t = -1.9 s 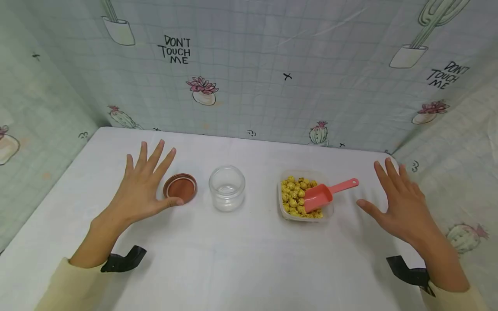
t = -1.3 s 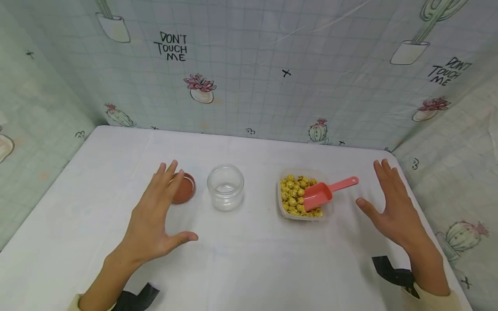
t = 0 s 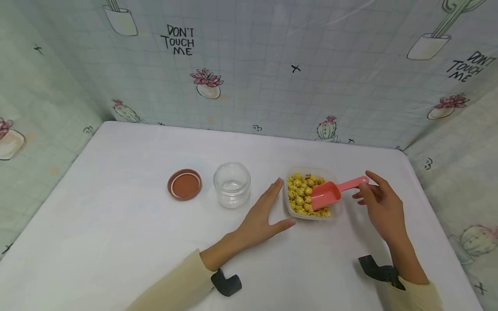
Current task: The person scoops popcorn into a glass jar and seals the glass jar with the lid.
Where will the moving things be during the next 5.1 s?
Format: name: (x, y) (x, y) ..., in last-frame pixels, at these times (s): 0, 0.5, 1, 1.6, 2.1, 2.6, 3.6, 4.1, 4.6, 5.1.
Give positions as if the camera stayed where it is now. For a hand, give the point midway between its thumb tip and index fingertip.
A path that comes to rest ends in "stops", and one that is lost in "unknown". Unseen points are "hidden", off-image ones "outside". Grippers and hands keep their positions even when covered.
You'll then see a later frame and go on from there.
pink plastic scoop: (332, 193) (332, 192) (341, 186) (343, 185) (336, 189) (333, 195) (324, 198) (322, 199) (321, 198) (325, 196)
right hand: (363, 178) (361, 175) (371, 173) (362, 174) (353, 176) (363, 186) (350, 197) (345, 197) (345, 198) (351, 198)

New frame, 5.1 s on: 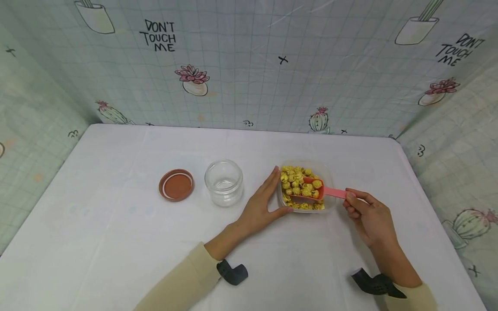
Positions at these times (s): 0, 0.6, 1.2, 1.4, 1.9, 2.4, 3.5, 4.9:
pink plastic scoop: (317, 190) (323, 189) (326, 186) (326, 183) (316, 179) (300, 172) (258, 168) (251, 161)
scoopful of yellow popcorn: (307, 188) (313, 187) (316, 184) (316, 182) (306, 177) (288, 171) (246, 168) (243, 164)
right hand: (344, 192) (352, 191) (357, 189) (358, 187) (350, 181) (334, 173) (289, 160) (279, 145)

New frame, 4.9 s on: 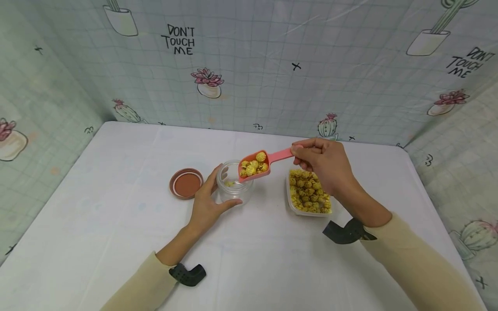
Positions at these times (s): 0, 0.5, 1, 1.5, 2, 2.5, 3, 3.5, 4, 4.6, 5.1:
pink plastic scoop: (263, 162) (262, 160) (260, 157) (259, 159) (263, 160) (287, 160) (321, 164) (337, 181) (343, 185) (345, 182) (336, 185)
scoopful of yellow popcorn: (254, 165) (234, 177) (236, 184) stops
left hand: (230, 184) (230, 184) (230, 184) (230, 184) (228, 183) (227, 183) (242, 190) (279, 196) (292, 196) (293, 195) unknown
right hand: (291, 148) (286, 144) (281, 139) (280, 140) (292, 145) (320, 148) (356, 156) (370, 174) (373, 175) (368, 173) (359, 176)

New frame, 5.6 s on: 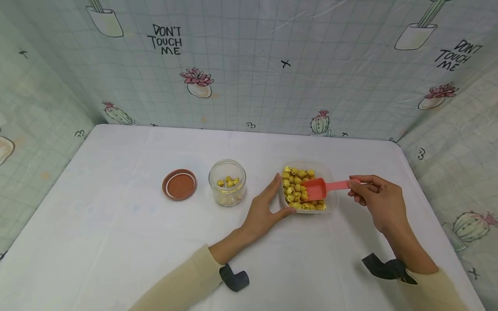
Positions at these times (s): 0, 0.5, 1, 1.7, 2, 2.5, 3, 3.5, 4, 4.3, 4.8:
pink plastic scoop: (322, 188) (320, 191) (313, 192) (312, 194) (314, 194) (312, 194) (313, 193) (318, 189) (320, 188) (320, 186) (314, 184)
scoopful of yellow popcorn: hidden hidden (301, 193) (301, 194) (302, 194) (300, 193) (301, 191) (304, 185) (306, 185) (307, 185) (300, 183)
right hand: (349, 181) (348, 182) (339, 188) (338, 193) (339, 194) (338, 196) (338, 195) (344, 195) (348, 194) (350, 192) (347, 187)

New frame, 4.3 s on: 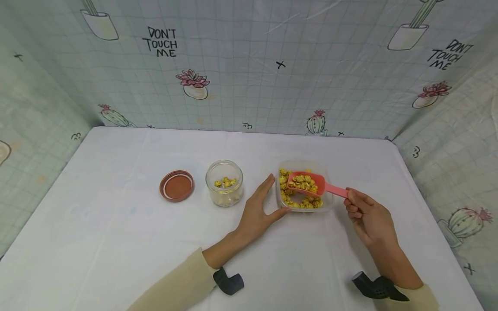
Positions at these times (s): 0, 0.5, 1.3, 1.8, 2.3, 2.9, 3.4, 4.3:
pink plastic scoop: (317, 186) (311, 183) (293, 176) (276, 174) (265, 170) (259, 167) (255, 163) (249, 161)
scoopful of yellow popcorn: (303, 184) (297, 182) (280, 176) (263, 175) (253, 172) (248, 170) (245, 167) (225, 180)
left hand: (280, 194) (266, 208) (204, 205) (213, 186) (219, 183) stops
right hand: (346, 191) (342, 186) (327, 176) (310, 171) (298, 164) (291, 158) (286, 152) (276, 145)

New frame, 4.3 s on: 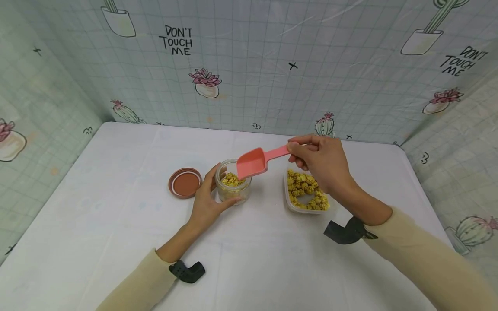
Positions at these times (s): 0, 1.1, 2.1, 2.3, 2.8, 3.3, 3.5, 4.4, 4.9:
pink plastic scoop: (260, 160) (267, 156) (309, 165) (319, 170) (336, 183) (338, 184) (342, 184) (337, 182) (323, 186)
left hand: (229, 182) (226, 180) (251, 202) (264, 205) (281, 195) (287, 192) (290, 194) (293, 193) (294, 193)
right hand: (288, 145) (298, 140) (344, 160) (354, 165) (369, 176) (368, 178) (365, 176) (352, 174) (352, 182)

